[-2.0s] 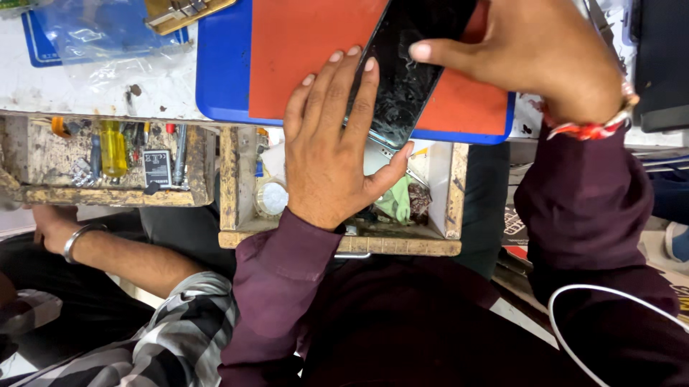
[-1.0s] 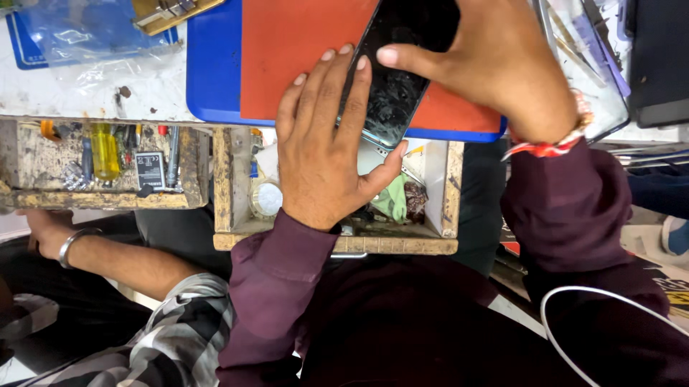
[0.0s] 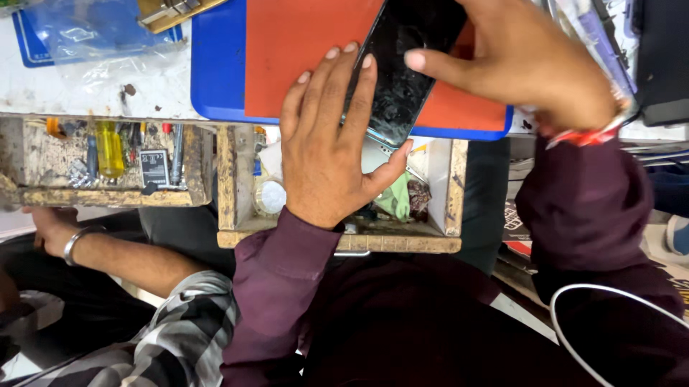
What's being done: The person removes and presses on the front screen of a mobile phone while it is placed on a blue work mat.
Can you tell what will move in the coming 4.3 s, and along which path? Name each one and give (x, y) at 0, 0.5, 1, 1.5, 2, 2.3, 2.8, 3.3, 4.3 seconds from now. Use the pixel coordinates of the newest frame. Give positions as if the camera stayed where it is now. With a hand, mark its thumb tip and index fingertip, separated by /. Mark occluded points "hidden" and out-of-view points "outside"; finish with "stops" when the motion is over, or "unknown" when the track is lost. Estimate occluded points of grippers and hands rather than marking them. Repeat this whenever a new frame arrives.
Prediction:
black smartphone: (407, 57) (407, 65) (413, 54) (399, 61) (399, 53) (414, 40) (413, 49) (407, 51) (415, 53)
left hand: (407, 141)/(366, 61) (407, 144)/(370, 63) (404, 147)/(363, 56) (399, 146)/(358, 58) (402, 140)/(359, 48) (402, 141)/(368, 50) (404, 138)/(370, 51) (402, 138)/(368, 49) (404, 135)/(378, 48)
right hand: (409, 64)/outside (422, 79)/outside (413, 68)/outside (393, 59)/outside (389, 45)/outside (421, 49)/outside (423, 59)/outside (404, 71)/outside (442, 48)/outside

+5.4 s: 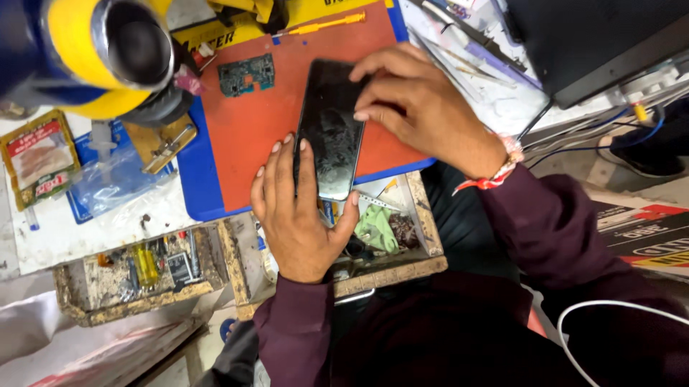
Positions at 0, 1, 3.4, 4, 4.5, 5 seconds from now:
right hand: (362, 119)/(368, 107) (341, 146)/(322, 63) unknown

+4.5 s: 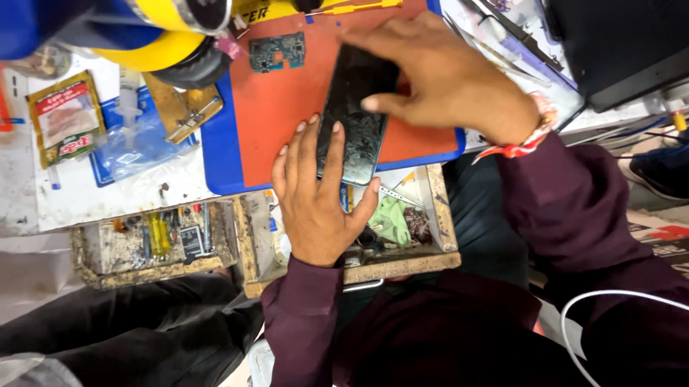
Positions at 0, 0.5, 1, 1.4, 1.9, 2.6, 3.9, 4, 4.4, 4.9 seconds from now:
right hand: (373, 113)/(347, 34) (365, 97)/(344, 23) (360, 114)/(346, 31) (356, 104)/(341, 22) (362, 106)/(345, 21) (375, 129)/(344, 34) (366, 116)/(335, 29) (375, 104)/(339, 27) (384, 104)/(346, 26) (373, 123)/(342, 32)

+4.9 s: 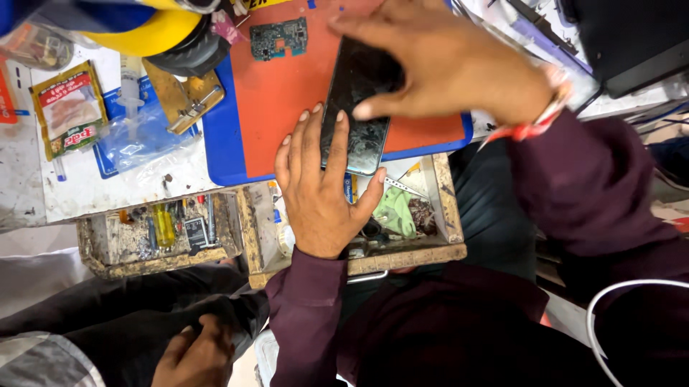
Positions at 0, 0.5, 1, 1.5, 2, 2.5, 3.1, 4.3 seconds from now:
right hand: (372, 110)/(339, 16) (369, 116)/(335, 22) (376, 103)/(339, 12) (387, 95)/(339, 8) (383, 98)/(335, 10) (372, 110)/(343, 15) (378, 100)/(333, 6) (386, 93)/(342, 10)

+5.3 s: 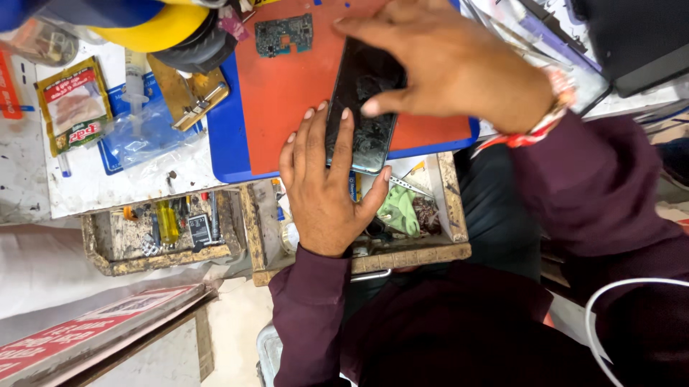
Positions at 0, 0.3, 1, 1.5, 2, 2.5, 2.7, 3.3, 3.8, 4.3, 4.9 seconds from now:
black smartphone: (365, 104) (367, 108) (376, 101) (372, 101) (373, 99) (380, 103) (394, 95) (401, 135) (388, 147) (392, 115) (394, 114)
left hand: (387, 168)/(347, 112) (387, 170)/(348, 113) (392, 171)/(354, 114) (391, 169)/(352, 113) (392, 169)/(353, 113) (399, 174)/(345, 112) (403, 175)/(338, 112) (402, 200)/(331, 142) (342, 173)/(326, 151) (361, 121)/(377, 127) (368, 123)/(380, 113)
right hand: (369, 113)/(340, 17) (371, 122)/(352, 23) (392, 98)/(355, 10) (383, 102)/(357, 10) (391, 103)/(357, 2) (400, 83)/(393, 27) (415, 79)/outside (432, 156)/(415, 78) (420, 129)/(415, 55) (387, 81)/(394, 45) (387, 70)/(396, 59)

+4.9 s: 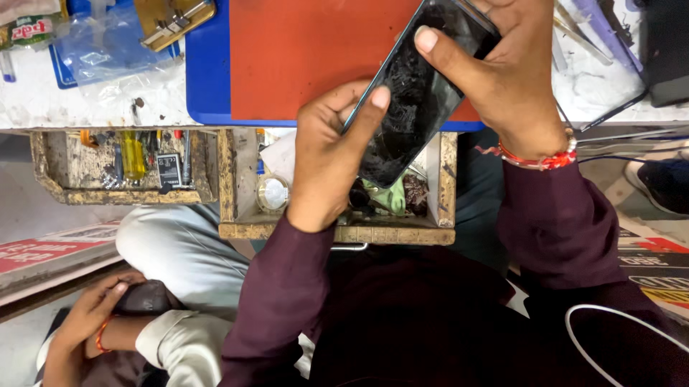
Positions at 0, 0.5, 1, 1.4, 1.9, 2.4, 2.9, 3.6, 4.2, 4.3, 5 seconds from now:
black smartphone: (418, 90) (450, 25) (450, 29) (444, 44) (438, 55) (433, 41) (453, 39) (454, 46) (452, 50) (454, 49) (447, 55)
left hand: (387, 95)/(401, 85) (428, 2)/(432, 24) (419, 17)/(428, 22) (418, 25)/(424, 28) (418, 41)/(418, 38) (399, 23)/(402, 27) (428, 30)/(431, 31) (422, 40)/(438, 28) (418, 48)/(441, 34) (428, 50)/(436, 38) (428, 54)/(446, 28)
right hand: (422, 34)/(436, 23) outside outside outside outside outside outside outside outside outside outside

